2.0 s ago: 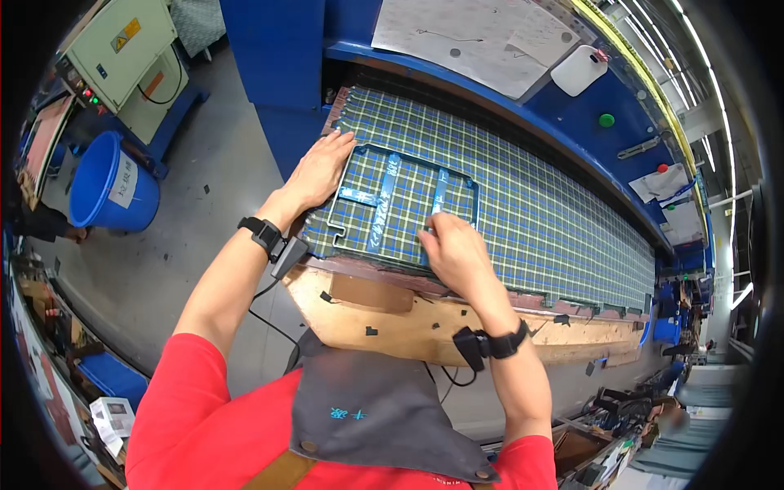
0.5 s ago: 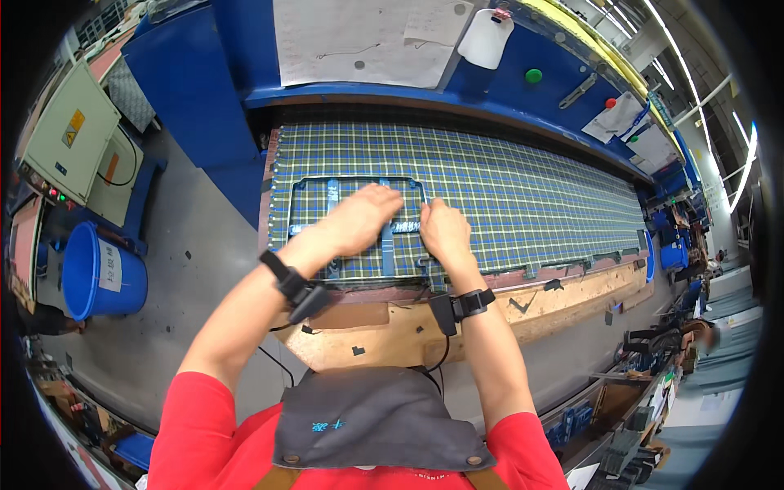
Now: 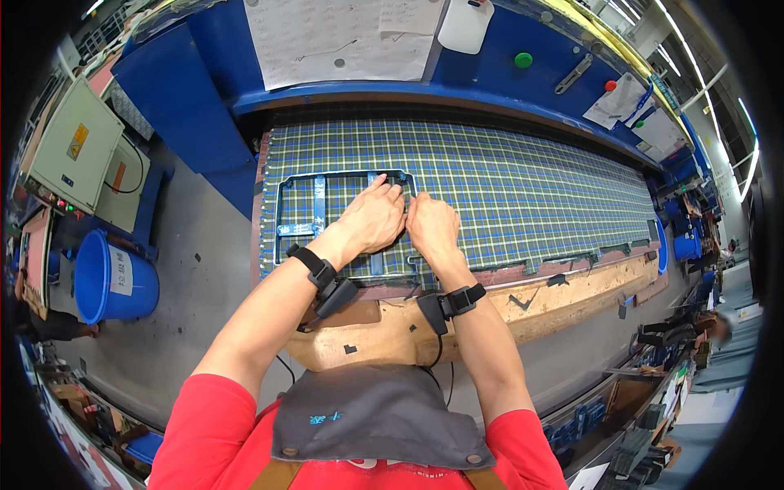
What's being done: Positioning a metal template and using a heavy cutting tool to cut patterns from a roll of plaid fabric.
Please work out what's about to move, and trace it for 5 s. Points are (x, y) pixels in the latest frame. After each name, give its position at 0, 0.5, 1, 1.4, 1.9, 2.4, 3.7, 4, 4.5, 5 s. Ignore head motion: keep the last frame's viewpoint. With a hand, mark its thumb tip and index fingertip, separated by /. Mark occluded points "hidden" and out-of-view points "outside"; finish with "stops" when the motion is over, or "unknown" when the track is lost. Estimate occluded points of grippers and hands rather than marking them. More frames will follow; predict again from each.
blue metal cutting die: (344, 222) (344, 222) (344, 222) (344, 222) (344, 222) (351, 226) (353, 223) (352, 218) (345, 203) (414, 204)
left hand: (403, 217)/(400, 199) (397, 269)/(398, 255) (395, 269)/(400, 266) (399, 278)/(397, 267) (306, 282)/(305, 270) (273, 273)/(291, 259) (336, 226)/(325, 176) (334, 228)/(319, 168) (320, 202)/(297, 188) (375, 199)/(377, 168)
right hand: (413, 198)/(420, 209) (431, 236)/(431, 226) (423, 256)/(425, 234) (436, 235)/(434, 225) (324, 257)/(341, 251) (320, 257)/(340, 253) (320, 258)/(333, 247) (317, 254)/(332, 243) (311, 250)/(327, 239) (394, 291)/(391, 257)

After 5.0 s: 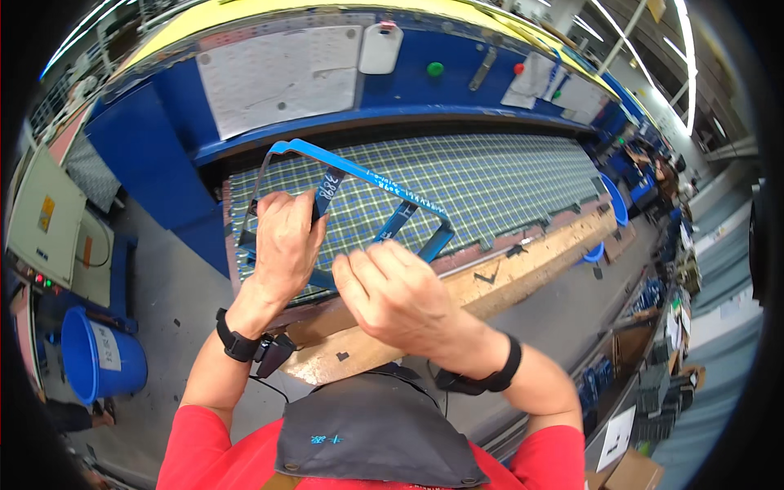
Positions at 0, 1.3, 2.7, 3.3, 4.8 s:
blue metal cutting die: (355, 214) (491, 184) (431, 195) (431, 193) (420, 214)
left hand: (323, 222)/(317, 193) (352, 298)/(345, 275) (399, 297)/(382, 270) (407, 303)/(385, 275) (399, 281)/(378, 248)
right hand: (359, 292)/(348, 262) (511, 186)/(520, 189) (455, 197)/(464, 199) (457, 199)/(469, 199) (446, 219)/(458, 221)

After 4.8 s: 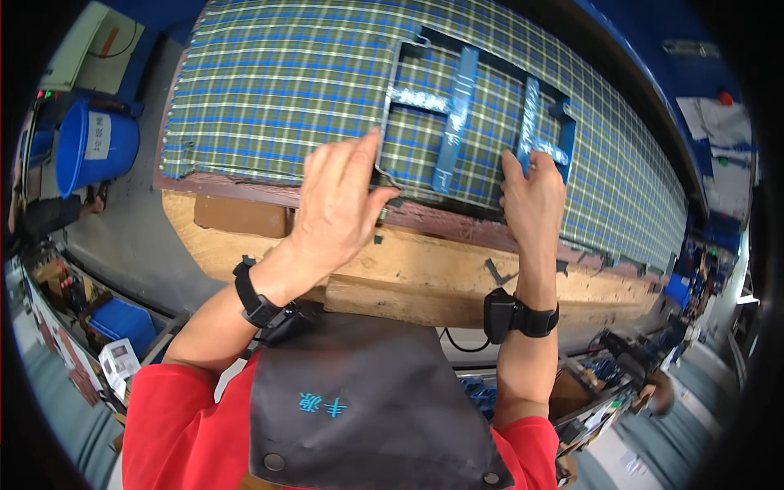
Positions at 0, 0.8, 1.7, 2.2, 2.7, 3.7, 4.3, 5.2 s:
blue metal cutting die: (484, 122) (469, 116) (456, 112) (459, 114) (461, 104) (470, 137) (460, 125) (465, 131)
left hand: (387, 191)/(381, 130) (370, 176)/(359, 118) (348, 166)/(340, 114) (343, 163)/(331, 110) (341, 162)/(342, 107) (352, 206)/(346, 139) (346, 191)/(337, 135) (353, 195)/(346, 134)
right hand: (512, 155)/(524, 169) (498, 148)/(509, 157) (536, 143)/(551, 114) (542, 146)/(555, 113) (542, 142)/(552, 110) (549, 189)/(562, 147) (540, 176)/(556, 133) (546, 184)/(560, 140)

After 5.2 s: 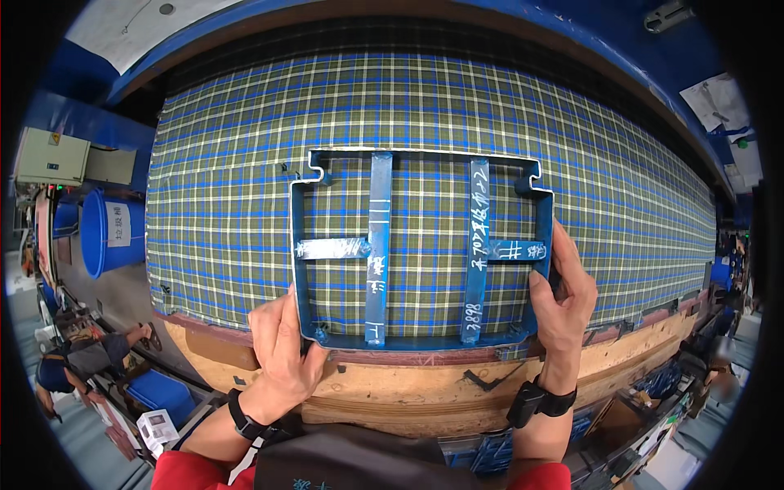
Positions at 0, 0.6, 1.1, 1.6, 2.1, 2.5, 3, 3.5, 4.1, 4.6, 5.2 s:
blue metal cutting die: (425, 249) (424, 249) (421, 244) (420, 236) (415, 232) (413, 235) (425, 246) (434, 256) (436, 286) stops
wooden sliding press table: (468, 390) (468, 390) (468, 390) (468, 390) (468, 390) (468, 390) (468, 390) (468, 390) (468, 390) (487, 357) (543, 292)
green and blue plaid fabric: (447, 211) (447, 211) (447, 211) (447, 211) (447, 211) (447, 211) (447, 211) (447, 211) (447, 211) (474, 233) hidden
left hand: (324, 329)/(296, 284) (327, 328)/(296, 283) (312, 325)/(291, 281) (307, 309)/(281, 268) (307, 294)/(283, 256) (322, 297)/(294, 260) (334, 304)/(302, 265) (347, 318)/(308, 279) (297, 331)/(271, 309) (375, 370)/(376, 362) (404, 261)/(396, 258)
right hand: (535, 279)/(549, 220) (536, 277)/(546, 220) (525, 270)/(538, 215) (525, 253)/(538, 205) (519, 239)/(529, 188) (515, 231)/(522, 183) (527, 243)/(536, 196) (541, 248)/(550, 201) (603, 283)/(606, 258) (622, 331)/(623, 323) (670, 284)/(674, 271)

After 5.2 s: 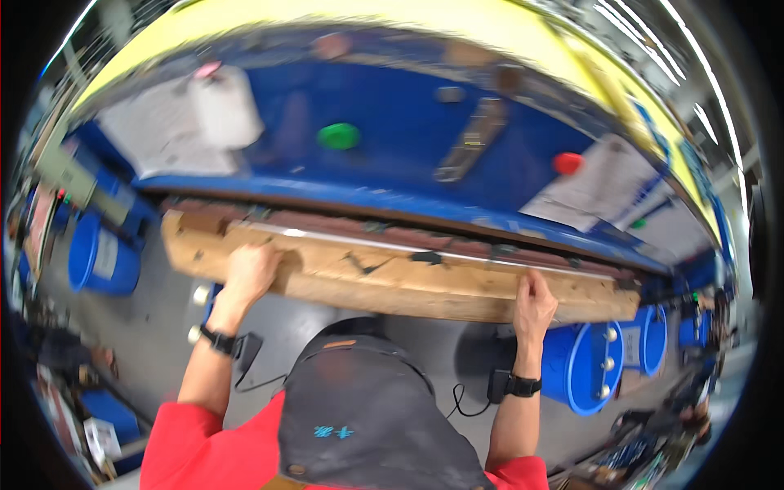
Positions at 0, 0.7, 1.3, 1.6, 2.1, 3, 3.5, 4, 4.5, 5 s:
wooden sliding press table: (368, 276) (358, 263) (358, 263) (358, 263) (369, 262) (356, 318) (332, 332) (312, 347) stops
left hand: (279, 252)/(276, 252) (325, 201)/(331, 137) (281, 257)/(283, 254) (283, 256)/(286, 252) (286, 258)/(288, 254) (295, 303)/(290, 305) (285, 335)/(281, 335) (249, 277)/(242, 267) (252, 282)/(245, 274) (245, 286)/(239, 282)
right hand: (527, 279)/(532, 268) (610, 228)/(636, 202) (571, 280)/(573, 272) (559, 282)/(561, 274) (562, 281)/(564, 273) (542, 315)/(539, 312) (524, 337)/(522, 331) (409, 298)/(414, 296) (331, 289)/(333, 285) (318, 296)/(323, 293)

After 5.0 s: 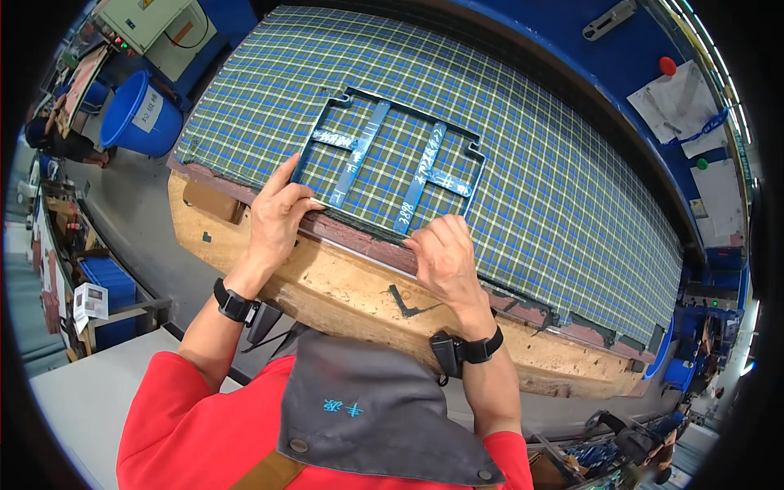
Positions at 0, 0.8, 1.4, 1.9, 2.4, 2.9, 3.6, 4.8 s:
left hand: (312, 202)/(308, 195) (319, 200)/(313, 195) (318, 202)/(312, 195) (321, 197)/(316, 190) (315, 197)/(309, 189) (317, 190)/(318, 190) (329, 191)/(324, 184) (446, 164)/(453, 156)
right hand: (409, 243)/(418, 243) (417, 244)/(427, 245) (416, 245)/(424, 245) (419, 241)/(429, 243) (410, 240)/(424, 239) (430, 240)/(439, 239) (455, 259)/(461, 249) (470, 171)/(479, 171)

